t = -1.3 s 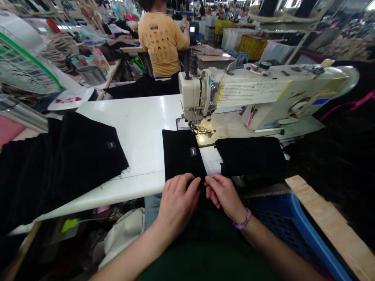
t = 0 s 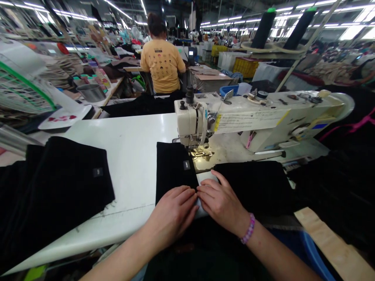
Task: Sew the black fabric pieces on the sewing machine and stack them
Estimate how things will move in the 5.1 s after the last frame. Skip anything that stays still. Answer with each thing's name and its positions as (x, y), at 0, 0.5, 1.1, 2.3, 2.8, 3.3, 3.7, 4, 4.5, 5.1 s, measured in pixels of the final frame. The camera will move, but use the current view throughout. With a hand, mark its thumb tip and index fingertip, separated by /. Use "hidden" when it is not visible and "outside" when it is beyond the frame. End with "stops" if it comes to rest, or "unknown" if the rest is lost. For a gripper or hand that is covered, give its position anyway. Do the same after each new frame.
black fabric piece with small label: (175, 172) (172, 158) (170, 143) (161, 166) (75, 180) stops
black fabric piece with small label: (255, 184) (255, 184) (255, 184) (255, 184) (255, 184) (255, 184) (254, 179) (250, 181) (248, 183) (292, 190)
left hand: (197, 205)/(200, 197) (194, 184)/(197, 180) (189, 162)/(190, 164) (145, 155)/(138, 156) (67, 152)/(32, 140) (203, 195)/(212, 183) (220, 176)/(229, 177) (231, 161)/(237, 160) (238, 157)/(244, 157) (307, 158)/(292, 144)
right hand: (200, 196)/(196, 199) (195, 178)/(192, 180) (195, 169)/(192, 171) (204, 228)/(192, 222) (225, 211)/(219, 203) (245, 197)/(240, 197) (243, 196)/(237, 195) (274, 170)/(264, 168) (259, 179)/(258, 167) (358, 171)/(325, 159)

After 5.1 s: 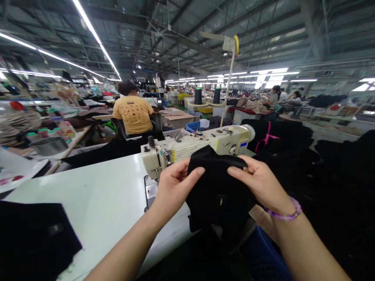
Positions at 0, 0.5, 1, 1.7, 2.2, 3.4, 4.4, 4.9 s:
black fabric piece with small label: (218, 191) (174, 247) (166, 252) (147, 238) (147, 249) (150, 235) (117, 244) (118, 237)
left hand: (203, 170)/(203, 164) (168, 222)/(172, 196) (152, 213)/(157, 216) (140, 211)/(147, 205) (146, 208)/(152, 196) (134, 216)/(136, 221) (106, 197)/(110, 200) (105, 195)/(108, 199)
right hand: (227, 171)/(223, 168) (163, 215)/(172, 196) (164, 215)/(160, 218) (149, 215)/(152, 208) (153, 217)/(154, 206) (169, 206)/(164, 211) (153, 229)/(155, 228) (160, 207)/(140, 216)

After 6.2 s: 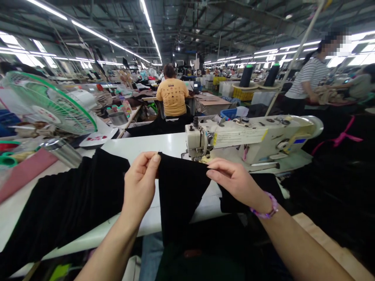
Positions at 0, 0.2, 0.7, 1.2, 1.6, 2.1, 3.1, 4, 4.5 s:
black fabric piece with small label: (180, 191) (182, 188) (183, 185) (212, 197) (197, 198) (189, 209) (189, 201) (189, 194) (181, 195)
left hand: (159, 156)/(160, 159) (158, 157)/(158, 159) (150, 159)/(152, 163) (197, 169)/(203, 163) (191, 157)/(191, 162) (193, 171)/(194, 173) (192, 164)/(192, 166) (179, 240)/(175, 237) (170, 235)/(173, 242)
right hand: (207, 172)/(208, 178) (210, 166)/(205, 165) (213, 159)/(210, 157) (201, 162)/(199, 164) (200, 180)/(198, 187) (198, 196)/(196, 186) (197, 188)/(196, 180) (183, 230)/(175, 229) (183, 227)/(173, 227)

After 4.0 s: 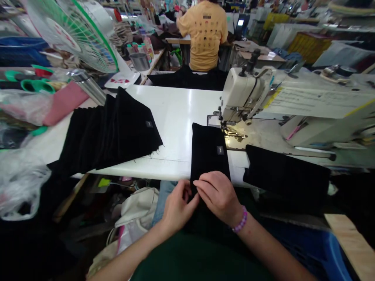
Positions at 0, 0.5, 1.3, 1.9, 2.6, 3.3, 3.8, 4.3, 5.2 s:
black fabric piece with small label: (209, 158) (200, 158) (205, 161) (210, 161) (214, 154) (210, 136) (212, 130) (211, 120) (208, 107)
black fabric piece with small label: (286, 176) (286, 176) (286, 176) (286, 176) (286, 176) (286, 176) (286, 176) (286, 176) (277, 172)
left hand: (193, 193)/(189, 190) (187, 189)/(189, 195) (183, 184)/(191, 199) (186, 186)/(190, 202) (224, 182)/(225, 179) (225, 164)/(229, 153) (224, 161)/(227, 159) (223, 149)/(223, 146) (221, 132)/(221, 132)
right hand: (200, 189)/(192, 186) (201, 186)/(191, 184) (225, 177)/(219, 167) (228, 177)/(227, 187) (237, 182)/(233, 174) (230, 172)/(226, 176) (226, 156)/(224, 159) (244, 146)/(240, 143) (270, 146)/(267, 148)

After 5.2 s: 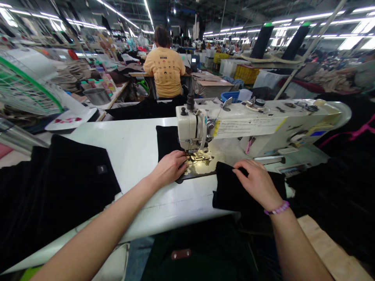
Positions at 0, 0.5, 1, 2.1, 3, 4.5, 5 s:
black fabric piece with small label: (168, 144) (167, 147) (163, 159) (74, 178) stops
black fabric piece with small label: (249, 194) (259, 186) (264, 225) (203, 215) (207, 223) (221, 245) (220, 248)
left hand: (189, 163)/(190, 162) (187, 169)/(188, 159) (151, 153)/(146, 154) (162, 228)/(182, 201) (200, 205)/(198, 198) (200, 205)/(206, 199) (202, 209)/(209, 204)
right hand: (235, 169)/(234, 171) (291, 169)/(284, 157) (272, 213)/(268, 208) (249, 173)/(218, 173) (239, 172)/(236, 162) (215, 207)/(220, 209) (213, 208)/(215, 207)

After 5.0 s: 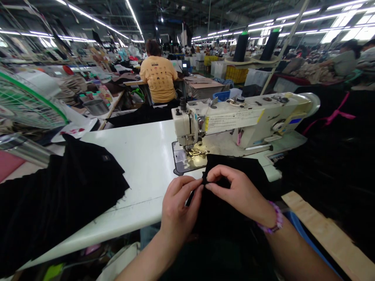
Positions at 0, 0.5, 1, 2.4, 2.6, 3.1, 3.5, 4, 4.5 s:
black fabric piece with small label: (216, 215) (215, 216) (216, 216) (206, 197) (205, 205) (185, 202) (183, 198) (183, 190) (183, 190)
left hand: (199, 187)/(204, 182) (202, 188)/(206, 187) (199, 190)/(204, 191) (167, 176)/(160, 160) (191, 178)/(204, 176) (185, 161)/(186, 164) (185, 159)/(184, 162) (183, 155)/(183, 158) (184, 154)/(183, 158)
right hand: (207, 185)/(209, 184) (208, 184)/(208, 188) (214, 191)/(207, 191) (209, 173)/(209, 164) (200, 179)/(197, 174) (192, 184)/(188, 184) (195, 182)/(189, 177) (195, 175)/(189, 172) (194, 175)/(189, 171)

